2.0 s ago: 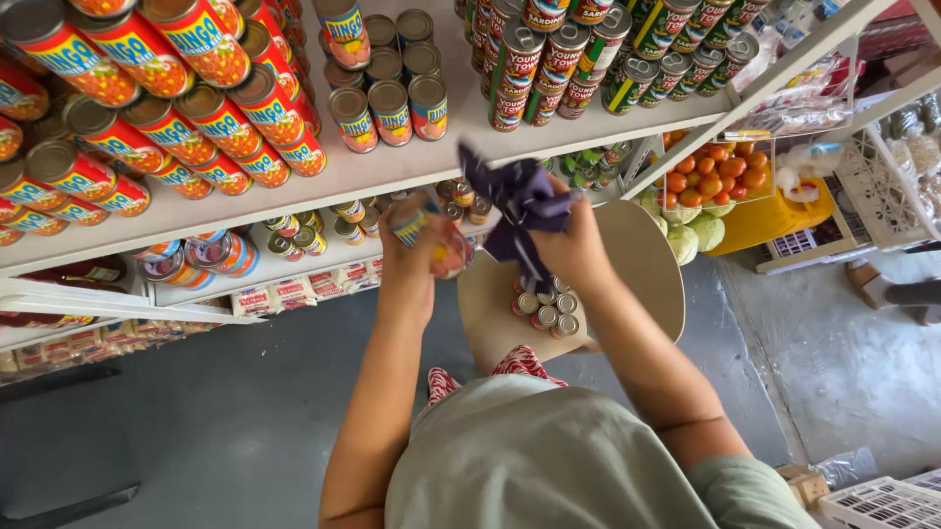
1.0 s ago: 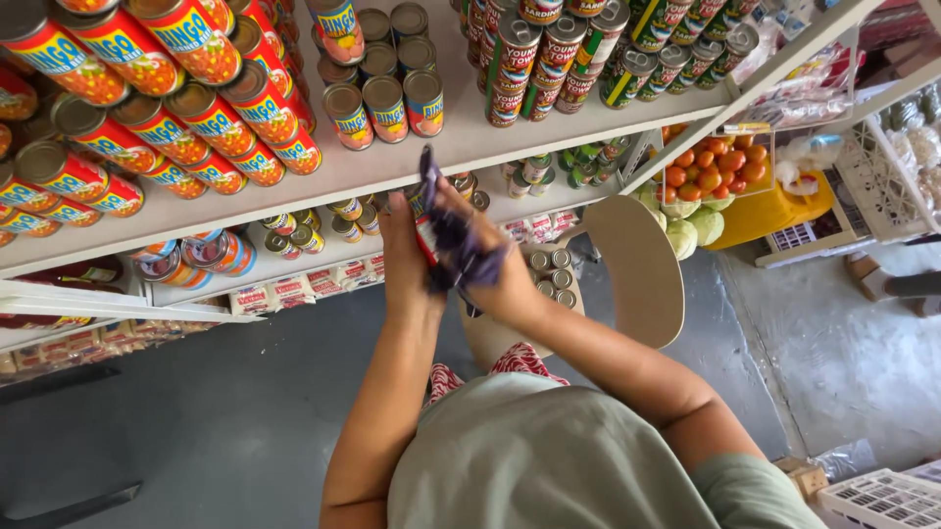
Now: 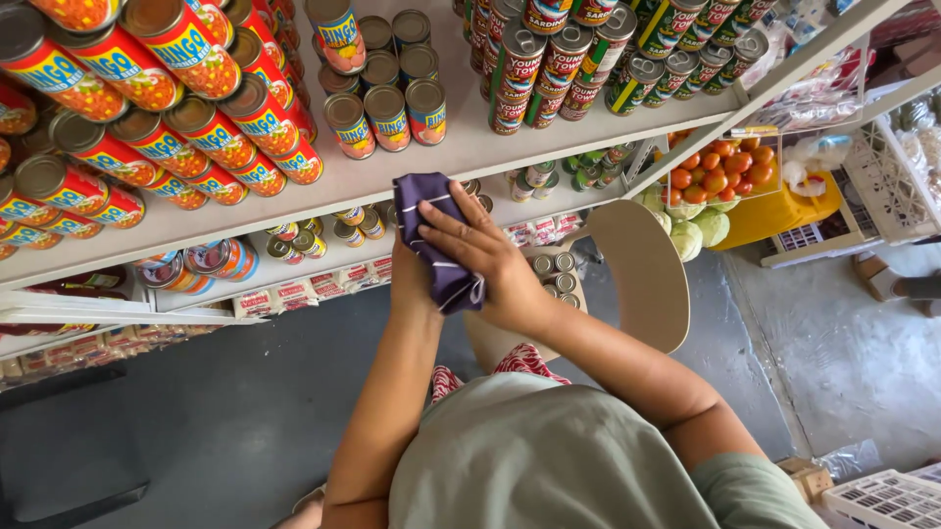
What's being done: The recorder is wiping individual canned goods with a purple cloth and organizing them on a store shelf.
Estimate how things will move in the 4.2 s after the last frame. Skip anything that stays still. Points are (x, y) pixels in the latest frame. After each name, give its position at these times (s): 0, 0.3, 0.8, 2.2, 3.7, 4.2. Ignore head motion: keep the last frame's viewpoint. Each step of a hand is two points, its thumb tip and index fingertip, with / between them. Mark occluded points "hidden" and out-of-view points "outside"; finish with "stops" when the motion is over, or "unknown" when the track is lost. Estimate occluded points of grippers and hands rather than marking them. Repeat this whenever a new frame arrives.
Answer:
purple striped cloth: (438, 242) (435, 242) (478, 226) (462, 87) (443, 62) (465, 155)
small Bingo can: (435, 223) (432, 220) (428, 214) (400, 68) (397, 28) hidden
left hand: (398, 200)/(440, 196) (392, 200)/(437, 202) (404, 199)/(427, 208) (418, 77)/(381, 36) (406, 33)/(388, 1) (427, 121)/(422, 101)
right hand: (426, 282)/(417, 229) (427, 280)/(419, 229) (454, 230)/(460, 215) (433, 108)/(440, 82) (425, 71)/(431, 38) (459, 169)/(462, 137)

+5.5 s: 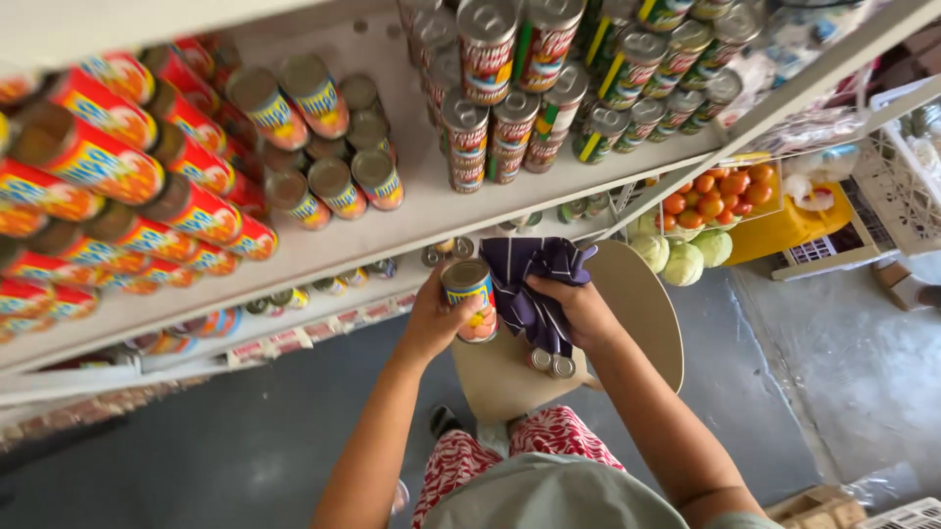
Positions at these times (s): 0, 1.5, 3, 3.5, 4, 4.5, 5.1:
purple striped cloth: (532, 282) (399, 284) (427, 249) (425, 277) (523, 236) (533, 270) (446, 285)
small Bingo can: (470, 300) hidden hidden hidden (417, 225) (400, 194) (423, 215)
left hand: (487, 304)/(477, 276) (387, 221)/(423, 210) (378, 141)/(417, 110) (369, 167)/(432, 156) (493, 251)/(409, 165) (360, 171)/(364, 137) (371, 188)/(419, 180)
right hand: (526, 283)/(533, 271) (398, 324)/(382, 270) (399, 303)/(394, 209) (390, 320)/(381, 243) (509, 227)/(525, 200) (516, 270)/(532, 228) (417, 313)/(405, 251)

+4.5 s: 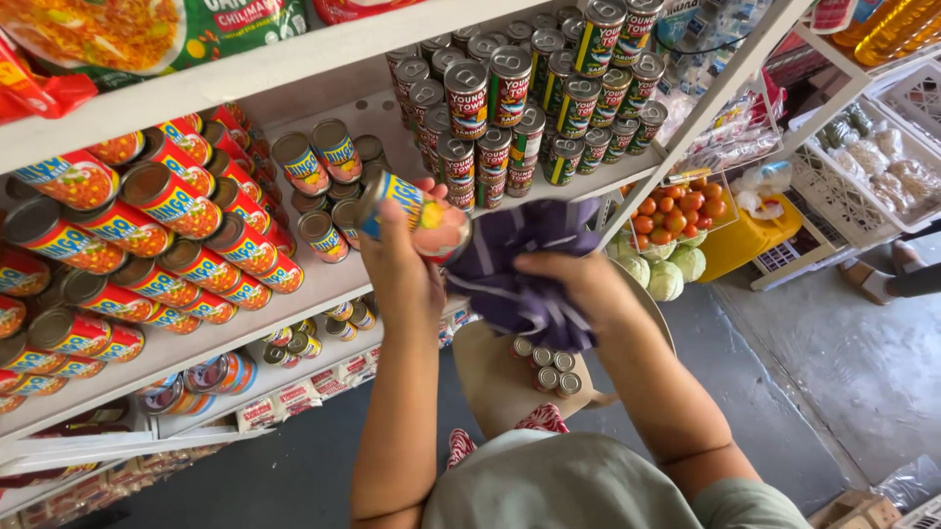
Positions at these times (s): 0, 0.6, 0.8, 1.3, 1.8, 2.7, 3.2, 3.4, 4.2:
purple striped cloth: (526, 267) (461, 265) (493, 253) (465, 235) (502, 253) (550, 250) (497, 275) (472, 275) (479, 263)
small Bingo can: (415, 216) (435, 228) (442, 232) (437, 236) (422, 220) (449, 231) (458, 236) (452, 244) (432, 270)
left hand: (384, 201)/(380, 182) (391, 216)/(426, 209) (383, 209)/(441, 219) (397, 206)/(432, 185) (459, 221)/(384, 190) (492, 236)/(437, 194) (486, 251)/(455, 201) (485, 242)/(457, 209) (419, 248)/(394, 235)
right hand: (513, 267)/(520, 236) (442, 289)/(428, 244) (462, 248)/(460, 184) (445, 243)/(437, 200) (487, 241)/(488, 223) (544, 260)/(550, 251) (488, 273)/(484, 234) (456, 291)/(444, 243) (454, 264)/(441, 220)

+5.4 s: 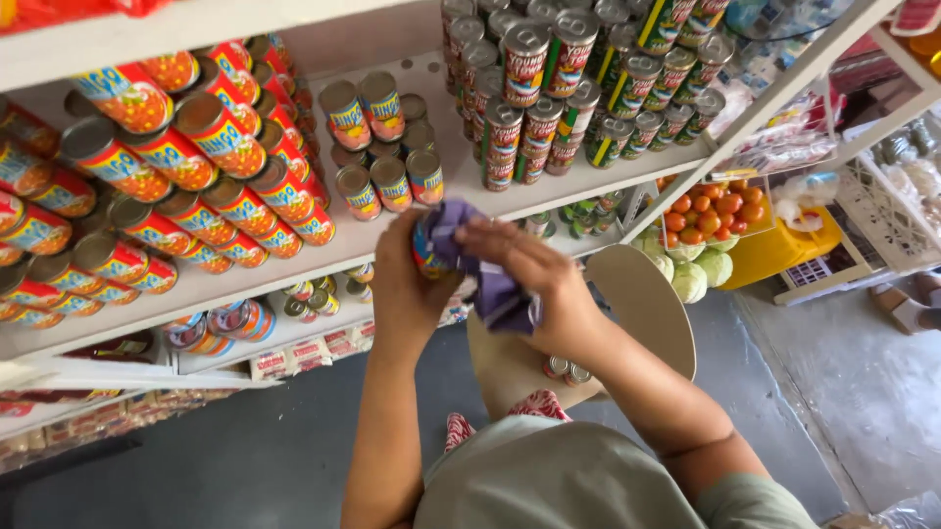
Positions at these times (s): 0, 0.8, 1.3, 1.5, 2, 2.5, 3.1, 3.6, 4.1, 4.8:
purple striped cloth: (485, 267) (497, 261) (480, 252) (497, 270) (518, 273) (529, 273) (577, 351) (558, 345) (489, 264) (435, 279)
small Bingo can: (431, 245) (445, 231) (356, 155) (351, 155) (351, 147) (349, 136) stops
small Bingo can: hidden hidden hidden hidden hidden hidden (532, 332) (529, 341) (459, 253) (438, 248)
left hand: (466, 264)/(426, 213) (479, 236)/(419, 214) (380, 166)/(347, 137) (370, 163)/(341, 144) (370, 157)/(330, 130) (373, 146)/(310, 116) (516, 358)/(514, 337) (540, 340)/(523, 336) (458, 270)/(468, 253) (372, 244)/(428, 256)
right hand: (463, 294)/(459, 244) (482, 232)/(471, 236) (472, 238)/(465, 234) (493, 257)/(487, 256) (516, 259)/(507, 255) (530, 258)/(524, 255) (567, 344)/(576, 346) (548, 342)/(557, 339) (485, 287)/(475, 248) (427, 306)/(416, 261)

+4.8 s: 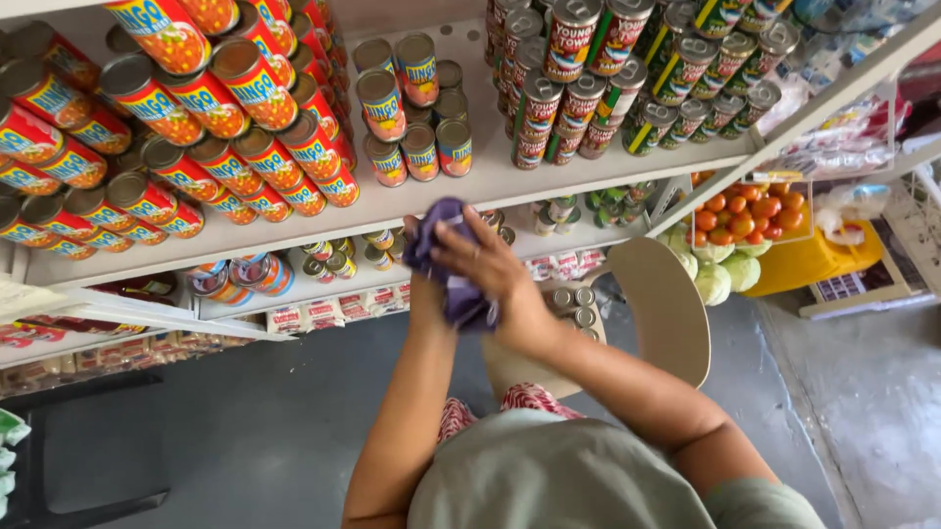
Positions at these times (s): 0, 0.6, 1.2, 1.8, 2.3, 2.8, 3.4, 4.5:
purple striped cloth: (451, 264) (469, 271) (509, 274) (485, 272) (523, 235) (465, 269) (520, 262) (491, 250)
small Bingo can: (457, 234) (437, 227) (441, 232) (457, 266) (457, 251) (443, 249) (425, 246) (442, 200)
left hand: (393, 223)/(447, 241) (395, 227)/(446, 220) (479, 236)/(411, 208) (481, 268)/(460, 222) (465, 242)/(447, 227) (421, 231)/(454, 226) (451, 244)/(388, 220) (445, 179)/(415, 166)
right hand: (441, 290)/(435, 245) (441, 275)/(452, 266) (493, 263)/(498, 247) (469, 296)/(477, 252) (494, 238)/(504, 231) (454, 280)/(455, 243) (499, 258)/(509, 235) (460, 227)/(474, 215)

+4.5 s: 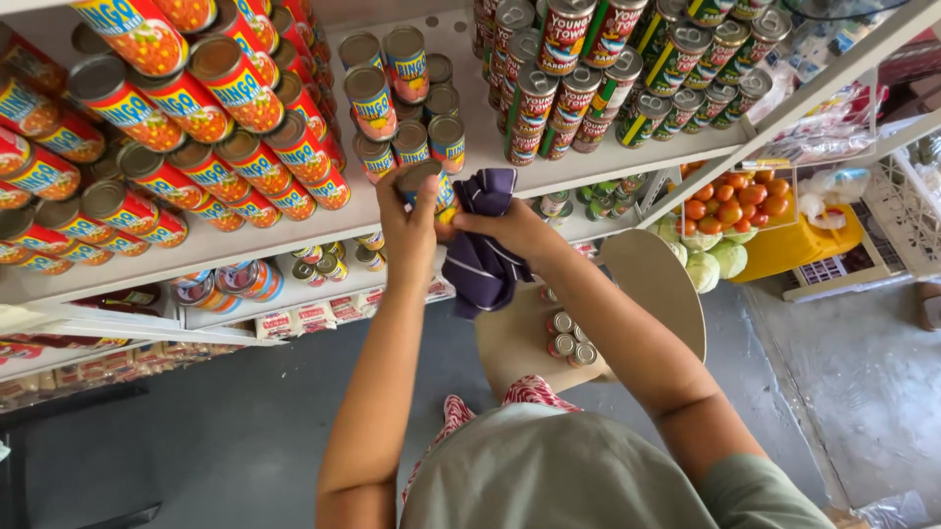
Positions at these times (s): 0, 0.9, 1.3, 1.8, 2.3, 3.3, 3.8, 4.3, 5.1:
purple striped cloth: (482, 247) (458, 163) (454, 155) (464, 167) (591, 318) (574, 284) (445, 266) (429, 262) (475, 250)
small Bingo can: (431, 197) (415, 105) (413, 102) (412, 100) (408, 101) stops
small Bingo can: hidden (563, 344) (563, 344) (563, 344) (563, 344) (540, 279) hidden hidden (424, 245)
left hand: (433, 176)/(402, 163) (430, 111)/(406, 64) (422, 111)/(411, 66) (415, 105)/(402, 65) (536, 329)/(530, 312) (547, 276)/(545, 276) (437, 238)/(431, 239) (412, 239)/(436, 237) (459, 239)/(396, 224)
right hand: (450, 225)/(464, 212) (452, 147)/(454, 142) (445, 143)/(446, 136) (456, 157)/(457, 147) (579, 313)/(587, 307) (557, 291)/(571, 271) (452, 264)/(444, 247) (439, 263)/(430, 226) (472, 244)/(467, 236)

